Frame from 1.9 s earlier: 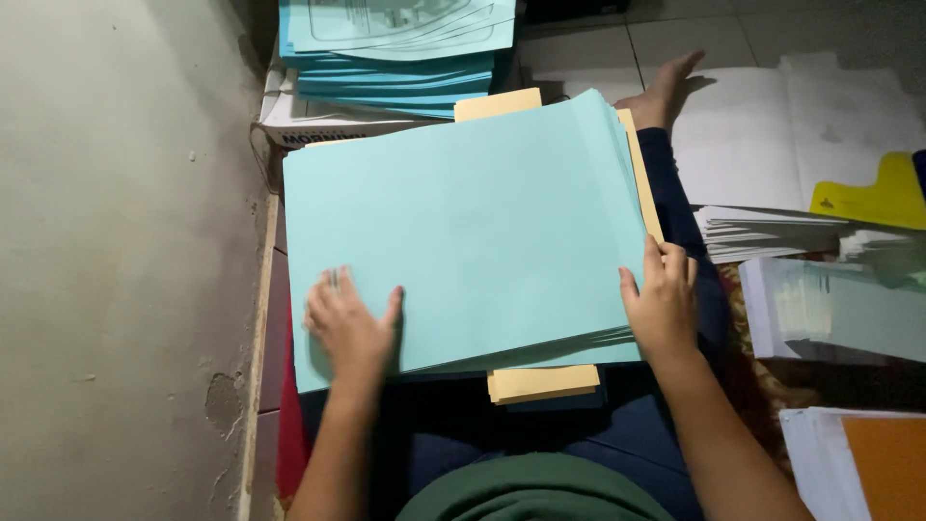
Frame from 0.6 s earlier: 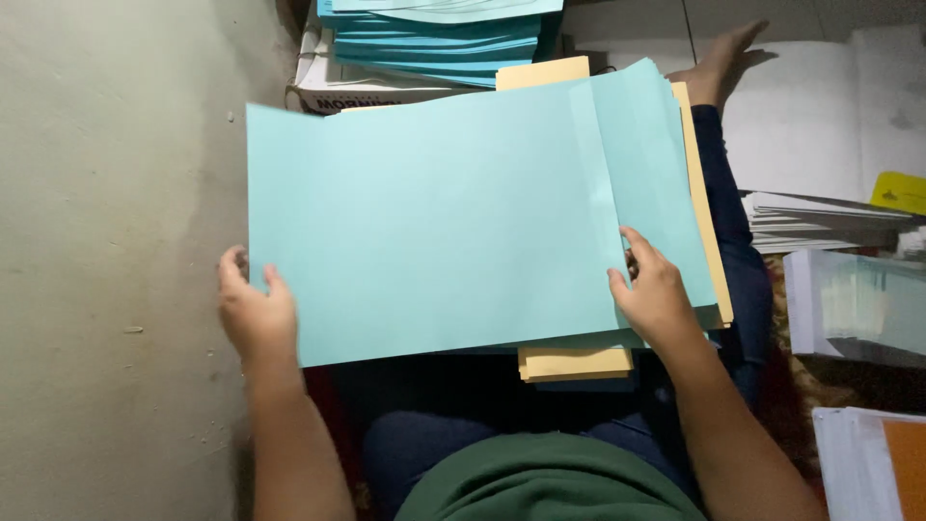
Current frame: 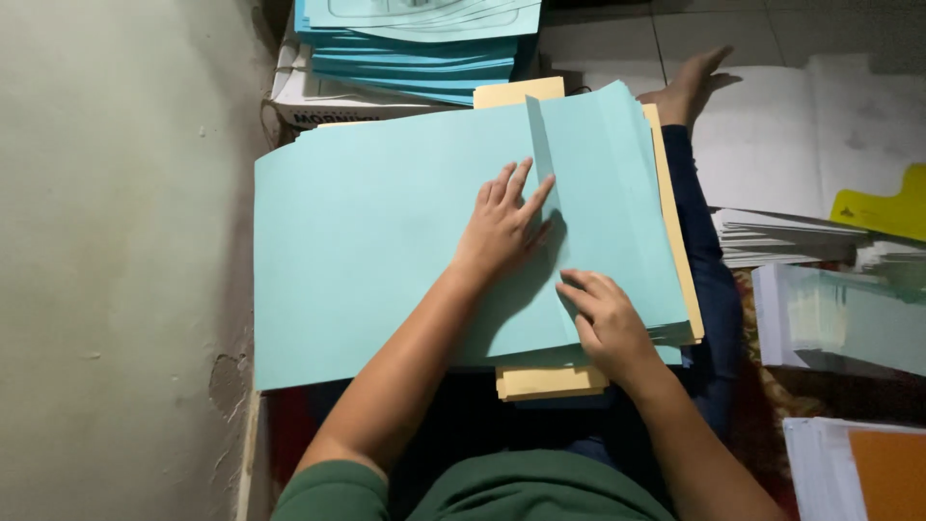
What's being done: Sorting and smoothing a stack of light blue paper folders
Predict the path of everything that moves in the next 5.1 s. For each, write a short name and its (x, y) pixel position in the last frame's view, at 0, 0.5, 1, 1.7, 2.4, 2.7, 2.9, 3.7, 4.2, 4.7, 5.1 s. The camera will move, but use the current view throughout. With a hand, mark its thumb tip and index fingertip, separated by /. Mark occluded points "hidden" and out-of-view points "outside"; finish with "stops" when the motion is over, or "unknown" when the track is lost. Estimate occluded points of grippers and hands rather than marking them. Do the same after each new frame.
light blue paper folder: (412, 243) (413, 239) (412, 244) (412, 247) (409, 244) (409, 244) (410, 242) (415, 241) (417, 239) (413, 246) (492, 222)
left hand: (547, 228)/(551, 180) (545, 217)/(537, 175) (545, 220)/(534, 174) (543, 221)/(531, 177) (543, 218)/(532, 172) (539, 220)/(530, 175) (538, 219)/(527, 173) (555, 149)/(552, 112) (560, 277)/(562, 233) (548, 313)/(551, 271) (496, 315)/(507, 287)
right hand: (583, 307)/(554, 284) (583, 286)/(558, 240) (559, 191)/(540, 154) (546, 170)/(531, 135) (563, 297)/(562, 251) (545, 192)/(537, 152) (533, 152)/(525, 113) (560, 307)/(559, 259) (564, 307)/(568, 261) (578, 283)/(583, 261) (672, 256)/(679, 240)

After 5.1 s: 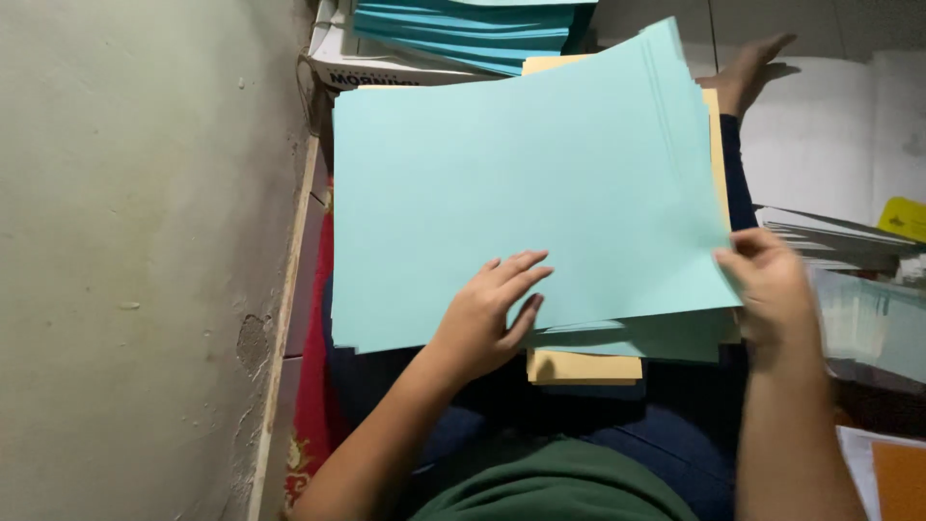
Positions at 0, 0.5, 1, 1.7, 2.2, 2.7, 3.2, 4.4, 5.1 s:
light blue paper folder: (528, 203) (572, 216) (526, 230) stops
left hand: (537, 300)/(551, 272) (535, 236)/(565, 241) (454, 255)/(429, 225) (575, 214)/(566, 170) (570, 207)/(566, 164) (569, 207)/(560, 162) (511, 281)/(490, 231) (474, 163)/(450, 130) (464, 206)/(437, 167)
right hand: (717, 253)/(726, 238) (650, 283)/(643, 296) (590, 284)/(603, 252) (573, 285)/(587, 234) (580, 259)/(592, 211) (554, 132)/(563, 88) (574, 229)/(591, 181) (544, 145)/(559, 104) (584, 195)/(596, 150)

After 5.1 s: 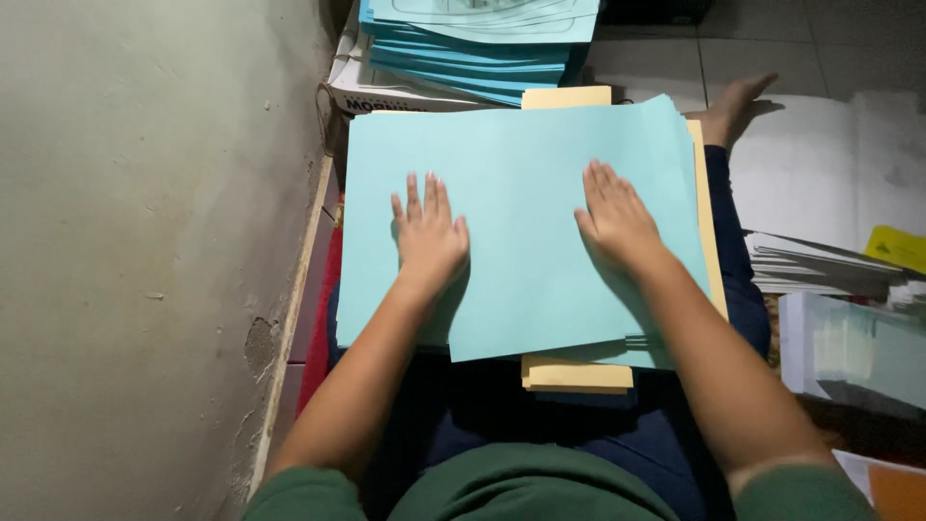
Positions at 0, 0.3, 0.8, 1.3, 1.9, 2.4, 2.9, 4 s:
light blue paper folder: (518, 242) (519, 238) (517, 240) (515, 244) (520, 240) (514, 242) (514, 250) (459, 246)
left hand: (462, 221)/(438, 184) (516, 163)/(507, 131) (455, 203)/(430, 171) (456, 307)/(439, 266) (510, 158)/(502, 127) (461, 216)/(434, 182) (478, 356)/(488, 317) (453, 299)/(455, 292)
right hand: (574, 213)/(586, 173) (514, 165)/(513, 128) (562, 195)/(572, 157) (595, 300)/(599, 258) (511, 156)/(505, 122) (557, 191)/(568, 157) (581, 318)/(597, 280) (535, 350)/(535, 300)

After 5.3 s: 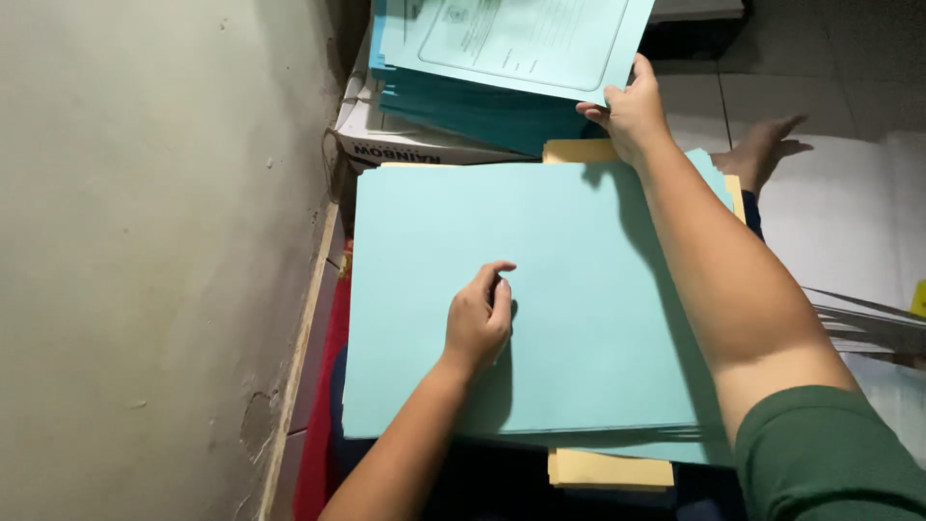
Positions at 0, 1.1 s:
light blue paper folder: (514, 36) (527, 53)
left hand: (502, 284)/(514, 271) (432, 317)/(390, 287)
right hand: (612, 90)/(609, 60) (719, 360)/(748, 327)

